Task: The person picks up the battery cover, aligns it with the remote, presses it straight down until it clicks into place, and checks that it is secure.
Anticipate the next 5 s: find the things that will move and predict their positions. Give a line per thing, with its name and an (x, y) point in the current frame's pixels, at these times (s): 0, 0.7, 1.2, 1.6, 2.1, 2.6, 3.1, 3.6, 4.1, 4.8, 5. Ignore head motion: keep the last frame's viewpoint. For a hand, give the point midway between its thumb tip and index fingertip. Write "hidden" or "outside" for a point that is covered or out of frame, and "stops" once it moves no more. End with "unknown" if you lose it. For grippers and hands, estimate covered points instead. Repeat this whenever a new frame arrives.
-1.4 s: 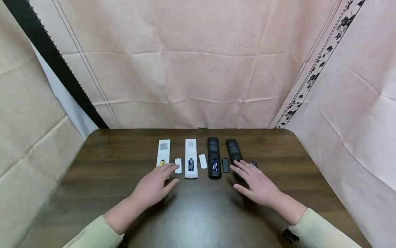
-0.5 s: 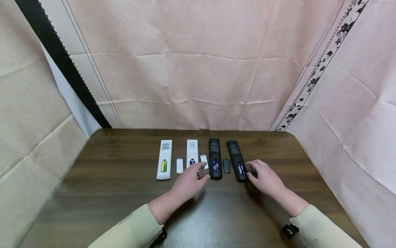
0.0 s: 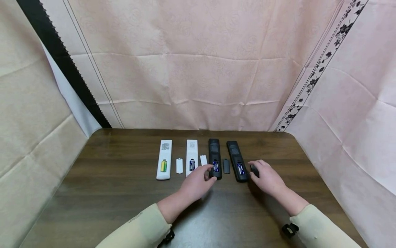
black remote control: (237, 161) (237, 161) (237, 161) (237, 161) (237, 161) (237, 161) (237, 161) (237, 161) (243, 157) stops
left hand: (213, 172) (228, 170) (237, 168) (240, 167) (242, 168) (241, 163) (240, 161) (241, 162) (241, 160) (242, 158) (238, 153)

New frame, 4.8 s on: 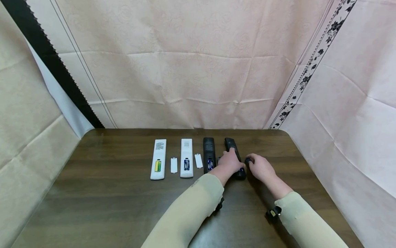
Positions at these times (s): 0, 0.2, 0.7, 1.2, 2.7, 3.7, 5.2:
black battery cover: (249, 161) (249, 161) (249, 163) (249, 163) (250, 164) (243, 162) (234, 163)
left hand: (237, 156) (233, 152) (233, 157) (230, 153) (229, 146) stops
right hand: (247, 159) (246, 159) (246, 160) (248, 159) (250, 158) (243, 155) (235, 157)

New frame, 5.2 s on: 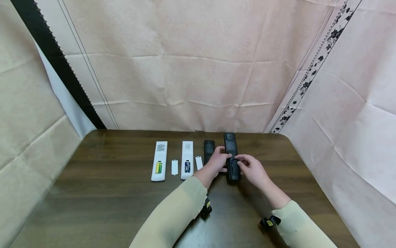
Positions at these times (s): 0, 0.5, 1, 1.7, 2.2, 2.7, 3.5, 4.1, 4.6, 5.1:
black remote control: (233, 155) (233, 155) (234, 156) (235, 157) (236, 158) (236, 157) (237, 158) (237, 163) stops
left hand: (227, 150) (228, 151) (229, 151) (229, 151) (230, 151) (229, 150) (231, 153) stops
right hand: (236, 160) (234, 160) (235, 161) (238, 156) (237, 155) (237, 155) (238, 156) (244, 158) (246, 160) (248, 160)

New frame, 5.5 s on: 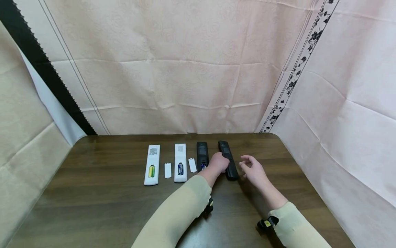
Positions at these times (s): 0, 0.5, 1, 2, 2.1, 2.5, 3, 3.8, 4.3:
black remote control: (230, 160) (227, 157) (222, 154) stops
left hand: (223, 157) (227, 158) (224, 152) (200, 156) (199, 156) (200, 154) (203, 150) (204, 153) (205, 155)
right hand: (240, 160) (239, 160) (237, 160) (223, 160) (223, 160) (221, 160) (215, 166) (211, 168) (211, 168)

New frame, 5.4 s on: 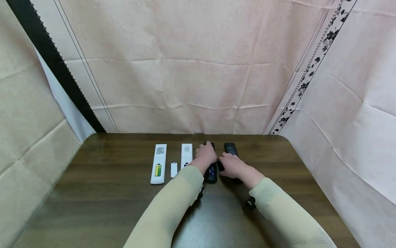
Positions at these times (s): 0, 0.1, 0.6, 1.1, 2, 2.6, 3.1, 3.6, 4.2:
black remote control: (212, 165) (212, 165) (213, 164) (212, 162) (214, 158) stops
left hand: (211, 151) (211, 151) (211, 149) (208, 148) (209, 142) stops
right hand: (217, 167) (217, 167) (218, 166) (218, 163) (221, 162) (223, 162) (220, 162) stops

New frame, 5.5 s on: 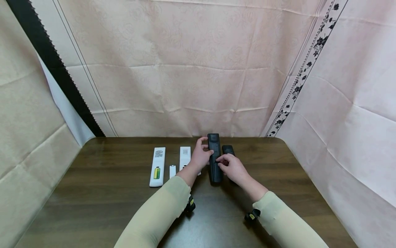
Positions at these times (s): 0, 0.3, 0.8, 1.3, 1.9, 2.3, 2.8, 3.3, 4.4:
left hand: (209, 143) (209, 143) (209, 143) (210, 142) (210, 142) (209, 143) (209, 145) (208, 149) (209, 151)
right hand: (216, 163) (216, 163) (218, 158) (219, 153) (218, 154) (218, 154) (220, 156) (225, 157) (227, 159)

